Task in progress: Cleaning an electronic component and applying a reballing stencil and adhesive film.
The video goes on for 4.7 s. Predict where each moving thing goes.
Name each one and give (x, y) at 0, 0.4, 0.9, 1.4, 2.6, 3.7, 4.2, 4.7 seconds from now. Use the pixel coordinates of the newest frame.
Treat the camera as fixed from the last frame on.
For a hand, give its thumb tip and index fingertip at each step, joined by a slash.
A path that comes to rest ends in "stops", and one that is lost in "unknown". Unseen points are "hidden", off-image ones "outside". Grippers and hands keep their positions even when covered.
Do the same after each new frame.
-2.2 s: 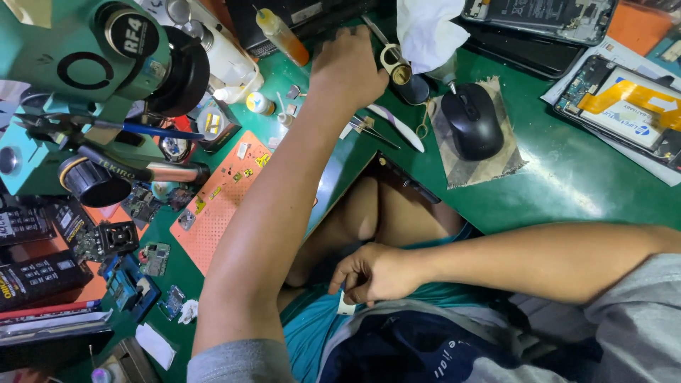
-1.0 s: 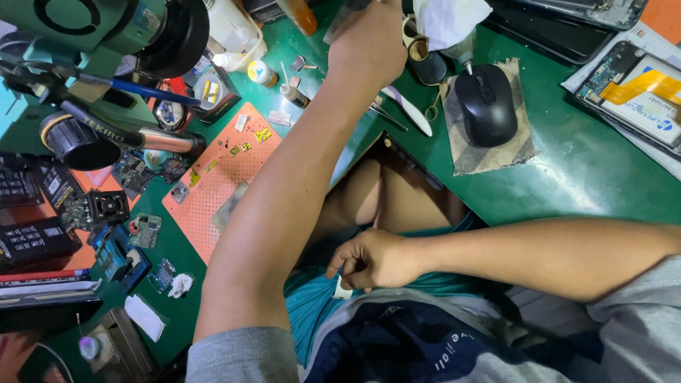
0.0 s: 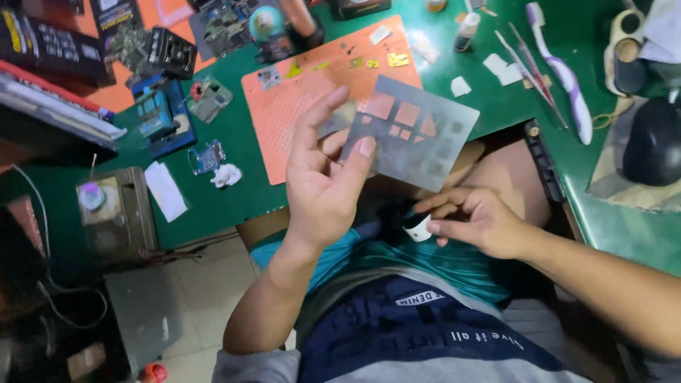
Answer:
metal RELIFE reballing stencil: (410, 133) (361, 162) (347, 172) (332, 177) (437, 214) (430, 212) stops
white adhesive label with small chip: (419, 229) (415, 228) (440, 196) (440, 197) hidden hidden hidden hidden
left hand: (371, 145)/(345, 98) (346, 192)/(305, 131) (312, 203)/(325, 198) (335, 199)/(313, 185) (420, 221)/(405, 190) (414, 219)/(394, 191) stops
right hand: (431, 231)/(416, 210) (426, 227)/(414, 213) (456, 196)/(444, 174) (457, 197)/(444, 172) (448, 206)/(439, 187) (458, 210)/(443, 190) (455, 214)/(435, 187) (452, 214)/(432, 196)

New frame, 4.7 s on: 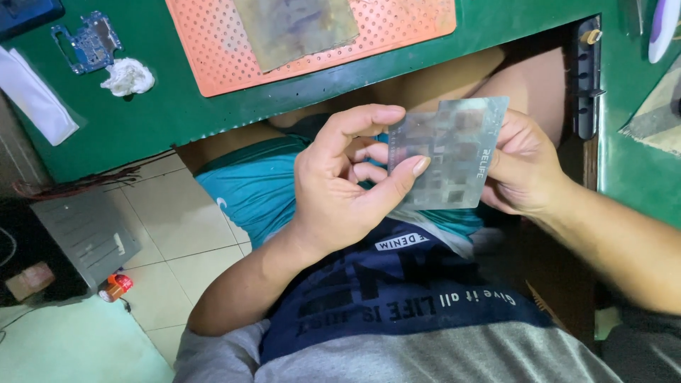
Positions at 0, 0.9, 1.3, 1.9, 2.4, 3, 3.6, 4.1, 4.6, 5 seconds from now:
metal RELIFE reballing stencil: (445, 155) (444, 156) (443, 157) (445, 159) (444, 160) (434, 164) (373, 128) (364, 137) (387, 149) (382, 149)
left hand: (420, 162)/(394, 118) (422, 166)/(395, 119) (421, 165)/(394, 121) (422, 170)/(396, 124) (421, 170)/(397, 126) (414, 162)/(392, 126) (335, 136)/(296, 112) (333, 130)/(295, 94) (358, 134)/(355, 109) (348, 134)/(359, 103)
right hand: (469, 156)/(440, 125) (461, 158)/(443, 135) (465, 157)/(444, 136) (468, 153)/(443, 124) (481, 141)/(463, 107) (483, 136)/(468, 103) (481, 131)/(468, 97) (480, 133)/(466, 100) (472, 133)/(462, 101) (465, 134)/(455, 104)

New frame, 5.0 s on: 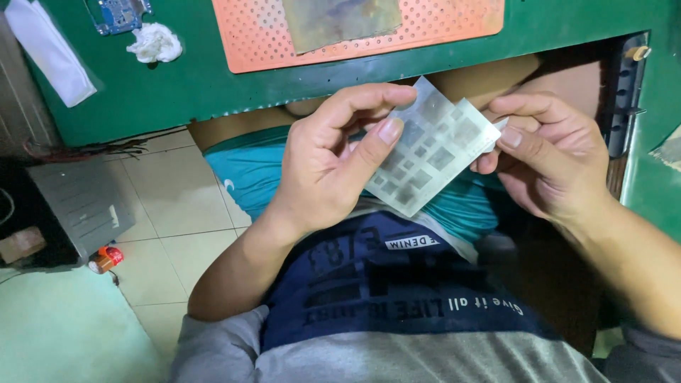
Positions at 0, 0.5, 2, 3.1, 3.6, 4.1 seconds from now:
metal RELIFE reballing stencil: (426, 146) (428, 146) (417, 105) (433, 141) (437, 156) (431, 143)
white adhesive label with small chip: (498, 126) (499, 126) (478, 145) (491, 134) hidden hidden
left hand: (393, 127)/(407, 96) (394, 130)/(409, 101) (405, 145)/(375, 58) (441, 148)/(415, 105) (443, 151)/(428, 118) (436, 142)/(416, 104)
right hand: (504, 140)/(497, 108) (501, 140)/(496, 110) (493, 147)/(485, 117) (493, 146)/(485, 118) (494, 145)/(488, 116) (484, 154)/(477, 124)

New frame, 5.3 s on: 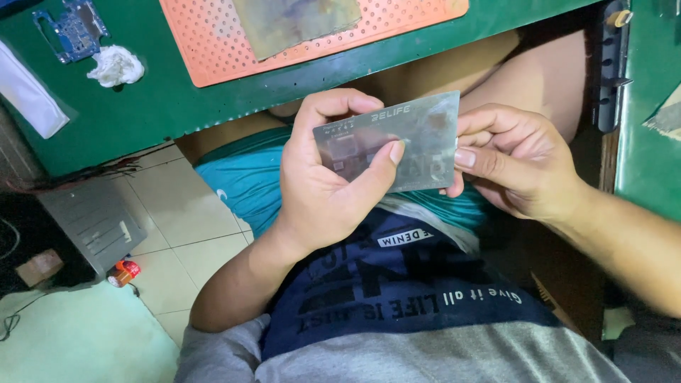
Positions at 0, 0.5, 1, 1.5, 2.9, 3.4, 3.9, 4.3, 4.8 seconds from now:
metal RELIFE reballing stencil: (390, 144) (391, 146) (394, 148) (396, 149) (437, 163) (443, 166) (449, 177) stops
left hand: (394, 144)/(369, 108) (395, 145)/(370, 107) (397, 147)/(376, 110) (399, 149)/(378, 112) (413, 154)/(414, 120) (420, 156)/(422, 126) (425, 164)/(431, 132) stops
right hand: (460, 161)/(444, 136) (458, 161)/(441, 135) (456, 165)/(436, 144) (457, 165)/(437, 147) (460, 163)/(442, 132) (465, 170)/(456, 139) stops

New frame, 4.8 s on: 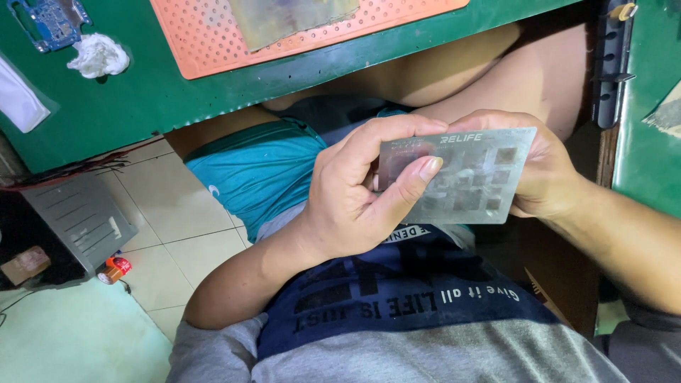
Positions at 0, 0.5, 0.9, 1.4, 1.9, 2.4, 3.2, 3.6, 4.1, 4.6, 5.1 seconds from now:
metal RELIFE reballing stencil: (453, 176) (451, 176) (446, 171) (464, 70) (462, 151) (460, 158) (460, 170) (460, 169) (464, 172) (498, 167) (442, 282)
white adhesive label with small chip: hidden hidden hidden (434, 142) hidden hidden hidden hidden hidden hidden (431, 260)
left hand: (431, 162)/(433, 129) (433, 164)/(435, 131) (425, 159)/(425, 127) (409, 73)/(407, 2) (439, 138)/(441, 102) (437, 144)/(441, 110) (438, 153)/(443, 121) (439, 153)/(444, 122) (442, 157)/(444, 125) (447, 171)/(455, 148) (413, 297)/(402, 246)
right hand: (470, 168)/(448, 138) (468, 171)/(447, 136) (459, 148)/(438, 115) (456, 139)/(446, 131) (480, 152)/(471, 110) (479, 155)/(467, 120) (478, 160)/(467, 124) (477, 159)/(462, 127) (487, 156)/(460, 124) (468, 198)/(467, 109) (427, 276)/(487, 194)

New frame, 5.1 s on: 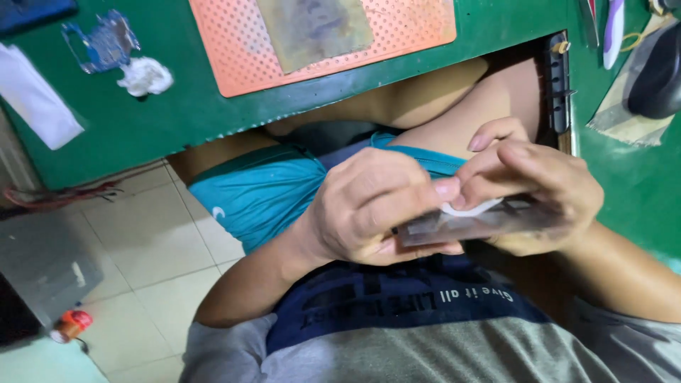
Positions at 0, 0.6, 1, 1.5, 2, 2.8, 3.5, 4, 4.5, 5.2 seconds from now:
metal RELIFE reballing stencil: (479, 222) (385, 302) (376, 217) (384, 193) (387, 178) (368, 187) (364, 176) (369, 155) (369, 157) (388, 129)
white adhesive label with small chip: (468, 207) (390, 296) hidden hidden hidden (364, 177) hidden hidden hidden hidden
folded white tissue: (38, 96) (38, 96) (38, 96) (38, 96) (38, 96) (38, 96) (38, 96) (83, 108) (331, 18) (319, 19)
left hand: (456, 239)/(453, 189) (355, 290)/(377, 283) (358, 230)/(364, 215) (359, 214)/(368, 209) (367, 195)/(369, 197) (354, 184)/(345, 175) (94, 144)/(52, 132) (73, 168)/(62, 166) (292, 42)/(295, 39) (298, 54)/(293, 2)
right hand: (456, 235)/(509, 146) (470, 314)/(444, 315) (393, 227)/(424, 172) (409, 196)/(437, 134) (410, 184)/(438, 122) (394, 190)/(378, 184) (369, 179)/(373, 174) (371, 158)/(374, 148) (373, 160)/(375, 150) (396, 139)/(416, 81)

